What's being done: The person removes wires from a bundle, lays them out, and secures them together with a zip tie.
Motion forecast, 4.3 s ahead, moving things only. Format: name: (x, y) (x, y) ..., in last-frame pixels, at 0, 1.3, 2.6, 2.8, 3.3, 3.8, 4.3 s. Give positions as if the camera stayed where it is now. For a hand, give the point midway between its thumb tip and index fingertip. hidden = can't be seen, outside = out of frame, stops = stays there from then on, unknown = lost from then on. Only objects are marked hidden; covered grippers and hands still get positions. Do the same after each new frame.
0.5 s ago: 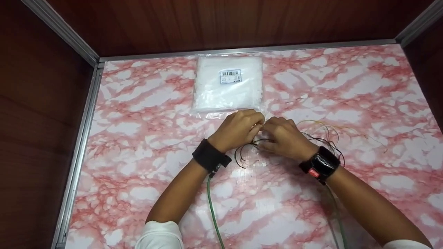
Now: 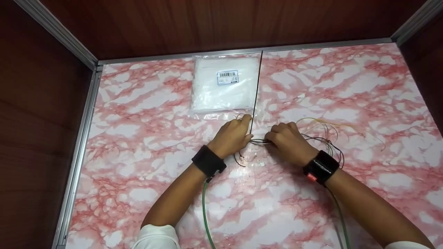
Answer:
bundle of thin colored wires: (303, 137) (272, 136) (260, 133) (260, 131) (256, 129) (258, 125) hidden
black zip tie: (257, 93) (223, 95) (185, 94) (188, 91) (182, 86) (181, 89) hidden
left hand: (254, 125) (228, 132) (202, 132) (202, 130) (200, 126) (201, 126) unknown
right hand: (271, 142) (278, 139) (318, 133) (319, 132) (316, 135) (323, 125) unknown

